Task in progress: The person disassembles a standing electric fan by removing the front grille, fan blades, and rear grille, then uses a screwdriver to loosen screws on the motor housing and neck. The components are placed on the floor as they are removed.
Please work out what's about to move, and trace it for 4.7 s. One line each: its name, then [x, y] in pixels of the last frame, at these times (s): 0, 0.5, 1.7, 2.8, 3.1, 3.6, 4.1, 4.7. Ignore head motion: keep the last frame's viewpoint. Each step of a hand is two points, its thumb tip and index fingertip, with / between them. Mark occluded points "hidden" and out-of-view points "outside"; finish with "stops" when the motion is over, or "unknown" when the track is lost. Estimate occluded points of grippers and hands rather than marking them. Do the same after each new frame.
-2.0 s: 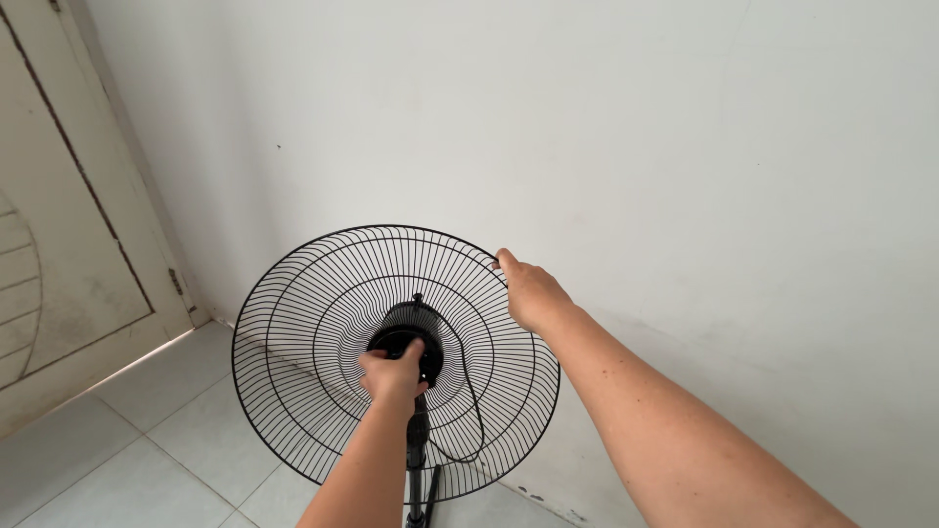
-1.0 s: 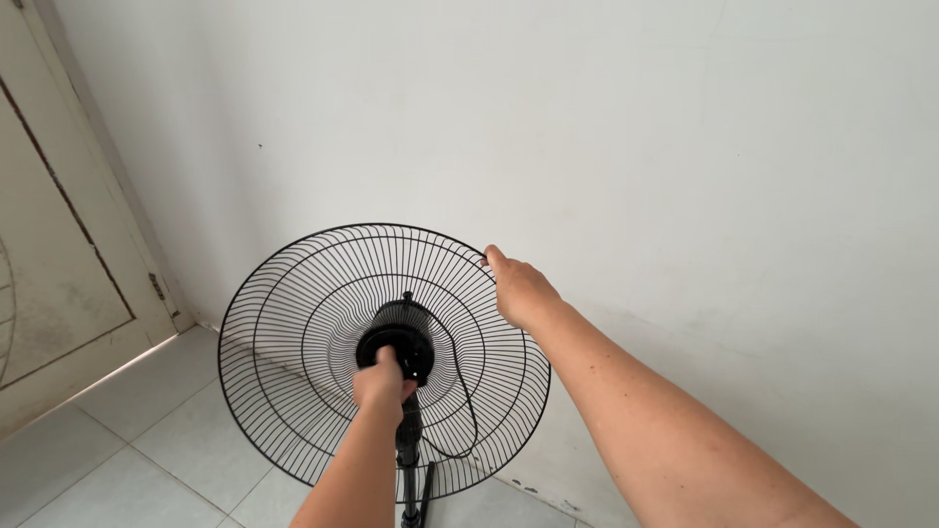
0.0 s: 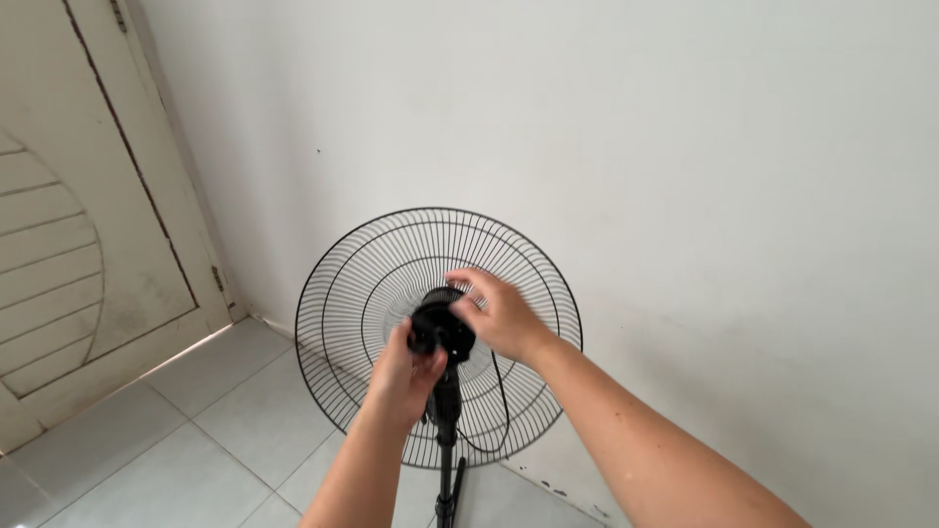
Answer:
black plastic ring nut: [424, 340] [415, 281] [650, 324] outside outside outside outside hidden
left hand: [403, 325]/[424, 335] [420, 276]/[436, 288] [602, 323]/[597, 308] outside outside outside [646, 510]/[651, 511] [600, 386]/[605, 383]
right hand: [455, 308]/[447, 279] [443, 268]/[434, 260] [656, 327]/[635, 318] outside outside outside outside/[672, 527] [675, 397]/[662, 389]

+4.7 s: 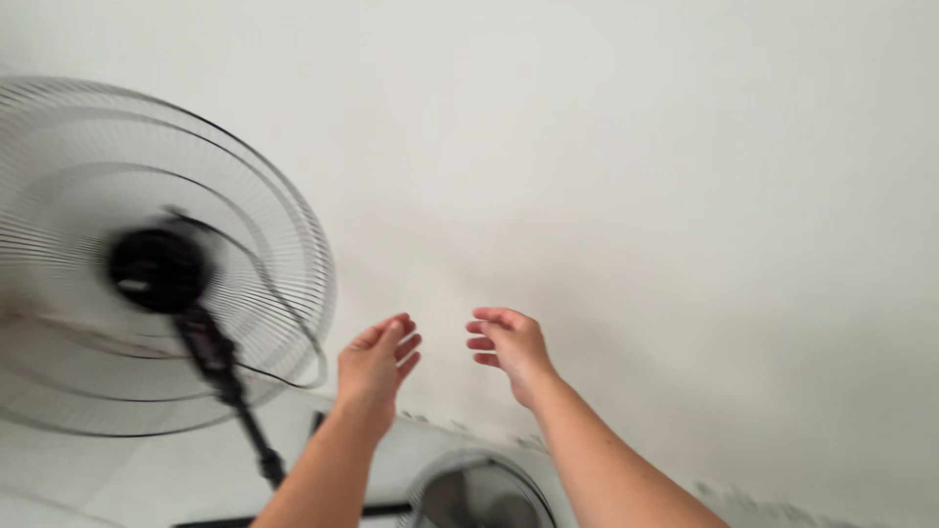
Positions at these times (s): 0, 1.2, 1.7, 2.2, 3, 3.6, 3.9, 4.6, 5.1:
black wire rear fan grille: [147, 267] [147, 267] [129, 300] [170, 303] [162, 299] [117, 263] [154, 241] [258, 169] [350, 221]
left hand: [395, 322]/[407, 317] outside outside outside outside outside outside [29, 278]/[46, 295] [177, 327]/[187, 329]
right hand: [485, 323]/[475, 315] [275, 192]/[330, 89] [305, 218]/[352, 163] [338, 241]/[369, 191] [390, 215]/[401, 222] [388, 165]/[402, 181] [426, 143]/[434, 166] [491, 188]/[491, 199] [567, 214]/[552, 216]

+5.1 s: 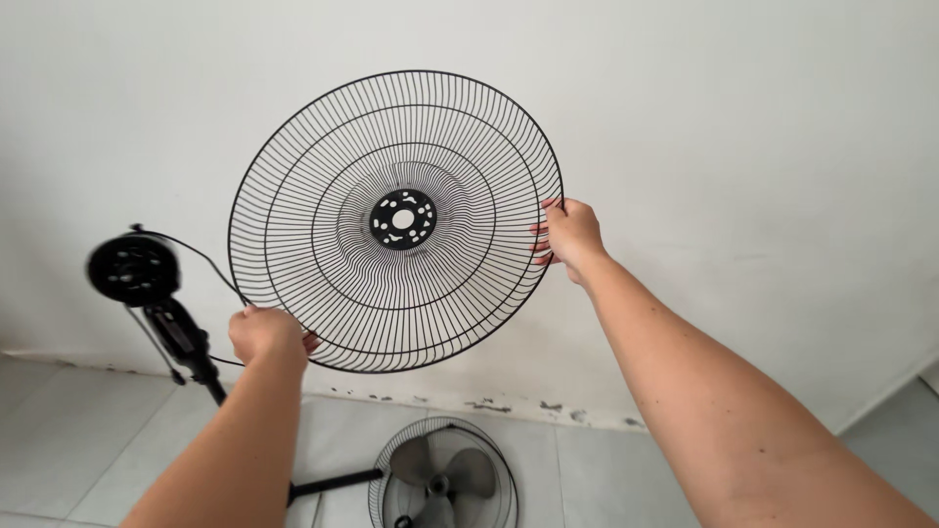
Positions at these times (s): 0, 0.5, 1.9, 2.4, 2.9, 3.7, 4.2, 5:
black wire rear fan grille: [401, 220] [492, 285] [500, 451] [502, 487] [504, 500] stops
orange-handled screwdriver: hidden outside outside outside outside outside outside [379, 516]
left hand: [260, 314]/[262, 318] [375, 329]/[380, 328] [439, 472]/[438, 465] [447, 513]/[434, 497] outside/[440, 525] [403, 513]/[394, 513] outside outside/[384, 522]
right hand: [553, 206]/[541, 209] [617, 289]/[606, 293] [567, 482]/[569, 465] [564, 510]/[567, 505] [561, 527]/[571, 526] [456, 498]/[450, 486] [421, 509]/[413, 502] [419, 499]/[411, 491]

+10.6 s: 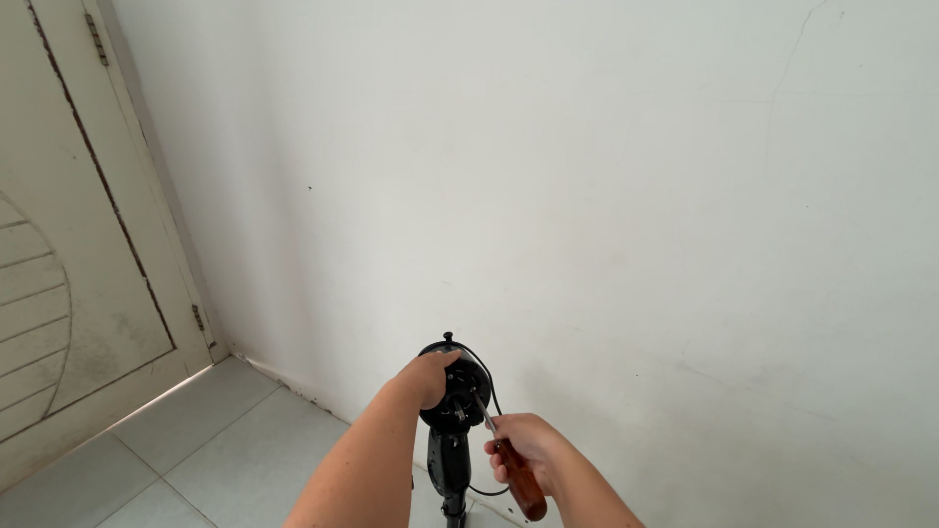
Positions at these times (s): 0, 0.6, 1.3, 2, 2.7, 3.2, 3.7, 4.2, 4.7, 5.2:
orange-handled screwdriver: [503, 449] [508, 450] [550, 440] [512, 438] [520, 472] [522, 477] [525, 483] [531, 485] [533, 492] [518, 493]
left hand: [425, 387]/[459, 351] [428, 393]/[462, 361] [436, 387]/[463, 365] [441, 394]/[470, 371] [438, 404]/[469, 366] [464, 415]/[476, 382] [479, 395]/[464, 378] [489, 399]/[469, 381] [495, 411]/[471, 379] [486, 412]/[467, 378]
right hand: [500, 436]/[488, 431] [497, 428]/[485, 425] [514, 434]/[509, 440] [515, 440]/[511, 448] [488, 436]/[492, 443] [488, 442]/[489, 455] [487, 449]/[490, 463] [495, 447]/[499, 463] [498, 456]/[502, 472] [492, 452]/[489, 461]

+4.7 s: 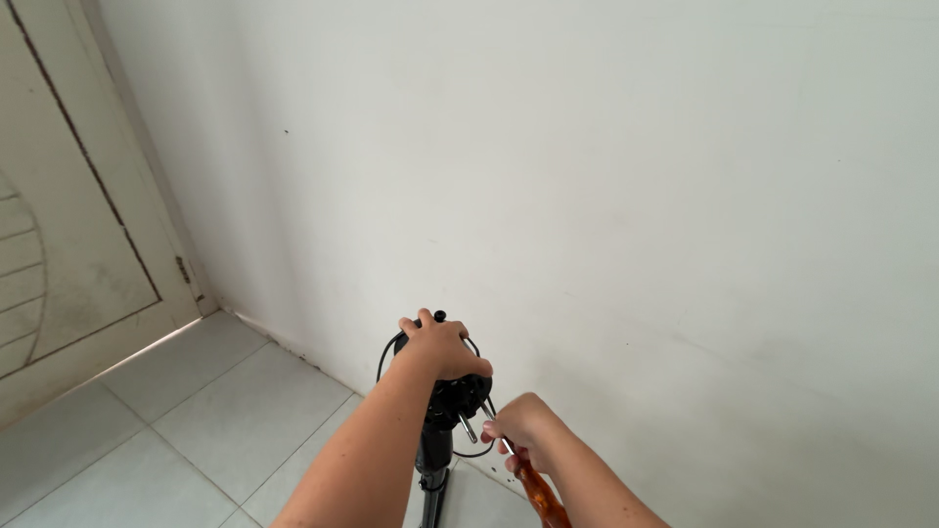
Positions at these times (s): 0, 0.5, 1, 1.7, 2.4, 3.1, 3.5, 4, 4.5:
orange-handled screwdriver: [521, 463] [504, 464] [496, 463] [499, 465] [479, 455] [482, 448] [491, 444] [497, 449] [503, 451]
left hand: [482, 376]/[459, 341] [473, 377]/[454, 339] [472, 363]/[456, 338] [466, 358]/[452, 332] [431, 338]/[433, 319] [425, 387]/[422, 385] [437, 396]/[426, 391] [446, 405]/[433, 396] [448, 410]/[430, 395]
right hand: [485, 424]/[487, 442] [478, 420]/[474, 429] [475, 406]/[464, 414] [465, 406]/[463, 414] [448, 392]/[457, 396] [450, 382]/[457, 386] [451, 379]/[457, 384] [462, 381]/[454, 392] [461, 385]/[461, 391]

